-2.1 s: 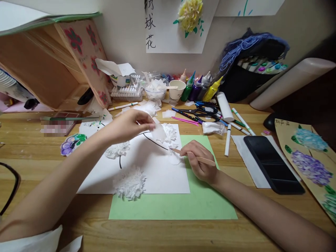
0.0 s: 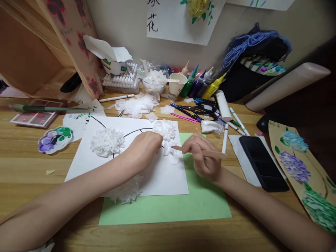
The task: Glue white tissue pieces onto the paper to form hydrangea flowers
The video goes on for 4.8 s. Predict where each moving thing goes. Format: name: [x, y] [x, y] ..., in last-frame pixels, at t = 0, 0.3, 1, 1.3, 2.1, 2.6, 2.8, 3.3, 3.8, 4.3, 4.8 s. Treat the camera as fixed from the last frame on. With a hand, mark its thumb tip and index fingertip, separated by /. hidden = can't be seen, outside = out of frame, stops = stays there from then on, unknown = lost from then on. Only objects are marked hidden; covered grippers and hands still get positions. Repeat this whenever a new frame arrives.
wooden pencil-like stick: [197, 152] [186, 142] [185, 141] [188, 143] [182, 144] [186, 141] [183, 143] [187, 140] [201, 135] [211, 138] [217, 144]
white tissue piece: hidden hidden hidden hidden hidden hidden hidden hidden [146, 117] [146, 114] [180, 150]
left hand: [153, 147]/[156, 151] [154, 147]/[156, 152] [153, 146]/[155, 152] [155, 146]/[157, 152] [154, 145]/[156, 151] [154, 146]/[156, 151] [154, 146]/[156, 152] [153, 147]/[156, 152] [145, 118]/[146, 117] [156, 114]/[153, 116] [182, 142]/[179, 145]
right hand: [192, 145]/[186, 155] [179, 136]/[180, 149] [177, 136]/[181, 148] [181, 137]/[180, 149] [175, 139]/[177, 150] [177, 136]/[180, 148] [176, 138]/[179, 149] [182, 135]/[181, 148] [206, 125]/[199, 137] [216, 126]/[208, 138] [222, 132]/[212, 146]

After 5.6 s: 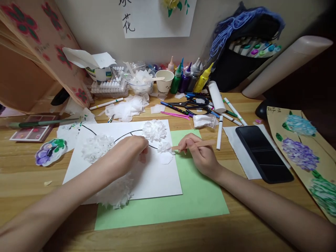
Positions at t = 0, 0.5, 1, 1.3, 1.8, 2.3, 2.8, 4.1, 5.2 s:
wooden pencil-like stick: [193, 146] [193, 148] [197, 151] [191, 151] [197, 152] [192, 151] [203, 149] [214, 147] [192, 146]
white tissue piece: hidden hidden hidden hidden hidden hidden hidden [174, 161] [167, 150]
left hand: [140, 154]/[144, 158] [138, 156]/[143, 159] [138, 156]/[143, 159] [138, 156]/[144, 159] [139, 156]/[143, 159] [139, 155]/[143, 159] [140, 155]/[143, 159] [171, 157]/[173, 159] [137, 158]/[141, 161]
right hand: [187, 141]/[182, 151] [189, 143]/[183, 154] [193, 146]/[184, 155] [185, 147]/[181, 156] [192, 146]/[185, 155] [186, 147]/[181, 156] [202, 143]/[190, 153] [219, 137]/[205, 151] [190, 139]/[184, 151]

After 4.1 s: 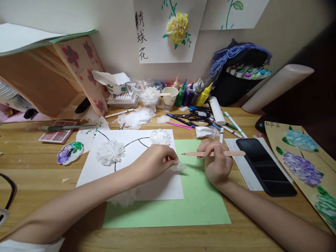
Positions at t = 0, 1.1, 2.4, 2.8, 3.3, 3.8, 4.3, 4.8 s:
wooden pencil-like stick: [213, 154] [194, 153] [196, 153] [205, 153] [198, 152] [198, 157] [195, 158] [207, 155]
white tissue piece: [177, 166] [172, 156] [172, 156] [174, 156] [173, 156] [172, 156] [172, 156] hidden
left hand: [175, 162]/[177, 164] [144, 162]/[147, 166] [146, 162]/[147, 165] [146, 162]/[147, 166] [146, 162]/[147, 165] [146, 162]/[147, 166] [146, 162]/[147, 165] [144, 153]/[145, 158]
right hand: [217, 146]/[205, 158] [192, 147]/[187, 158] [190, 148]/[186, 158] [203, 146]/[194, 157] [195, 146]/[189, 157] [195, 151]/[189, 161] [190, 153]/[185, 162] [209, 146]/[198, 157]

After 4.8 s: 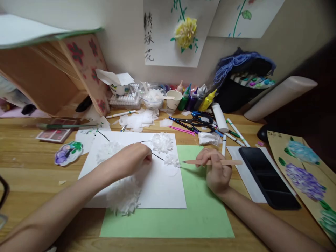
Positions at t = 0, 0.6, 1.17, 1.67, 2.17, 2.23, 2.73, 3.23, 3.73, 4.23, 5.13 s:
wooden pencil-like stick: [212, 162] [209, 161] [208, 161] [208, 160] [208, 160] [207, 160] [210, 160] [213, 185] [195, 175] [195, 165] [192, 162]
white tissue piece: hidden hidden [153, 117] [155, 124] [155, 125] [155, 124] [154, 124] [172, 163] [171, 164] [171, 161] [170, 160]
left hand: [145, 156]/[147, 162] [148, 117]/[148, 119] [151, 120]/[152, 120] [153, 126]/[152, 125] [151, 120]/[153, 121] [151, 119]/[153, 120] [156, 119]/[160, 117] [169, 159]/[174, 156] [166, 155]/[171, 151] [154, 161]/[155, 162] [151, 162]/[154, 166]
right hand: [214, 154]/[202, 164] [211, 153]/[200, 164] [210, 153]/[199, 164] [210, 153]/[199, 164] [209, 152]/[199, 164] [209, 152]/[199, 163] [212, 152]/[201, 163] [210, 184]/[201, 182] [189, 171]/[184, 174] [189, 159]/[184, 166] [188, 157]/[183, 165]

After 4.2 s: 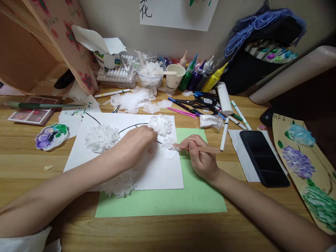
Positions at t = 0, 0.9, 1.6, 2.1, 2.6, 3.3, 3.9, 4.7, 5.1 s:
wooden pencil-like stick: [196, 148] [193, 145] [206, 143] [205, 143] [210, 144] [175, 135] [177, 132] [176, 133] [174, 144]
white tissue piece: hidden hidden [148, 103] [149, 92] [160, 144] [163, 143] [160, 145] [161, 144] [158, 146]
left hand: [151, 146]/[152, 147] [147, 146]/[151, 150] [144, 106]/[144, 106] [148, 95]/[143, 97] [160, 139]/[155, 139] [158, 140]/[158, 142] [153, 141]/[157, 145] stops
right hand: [189, 143]/[183, 150] [188, 141]/[182, 149] [210, 136]/[197, 145] [208, 136]/[196, 145] [214, 136]/[201, 144] [168, 129]/[170, 143] [171, 125]/[172, 141] [169, 128]/[171, 141] [166, 141]/[166, 151]

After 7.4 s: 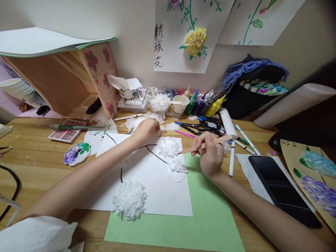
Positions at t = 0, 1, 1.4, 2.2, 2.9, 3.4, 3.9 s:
wooden pencil-like stick: [207, 144] [184, 167] [183, 166] [184, 165] [204, 161] [188, 164] [186, 165]
white tissue piece: [161, 130] [169, 172] [169, 172] [168, 171] [174, 169] stops
left hand: [157, 131]/[158, 132] [164, 174]/[164, 174] [159, 171]/[162, 173] [158, 172]/[161, 174] [169, 164]/[170, 168] [168, 163]/[170, 167] [166, 163]/[168, 165]
right hand: [208, 134]/[198, 148] [177, 162]/[177, 172] [176, 161]/[179, 171] [177, 161]/[178, 171] [198, 153]/[193, 168] [180, 159]/[181, 171] [178, 161]/[180, 171]

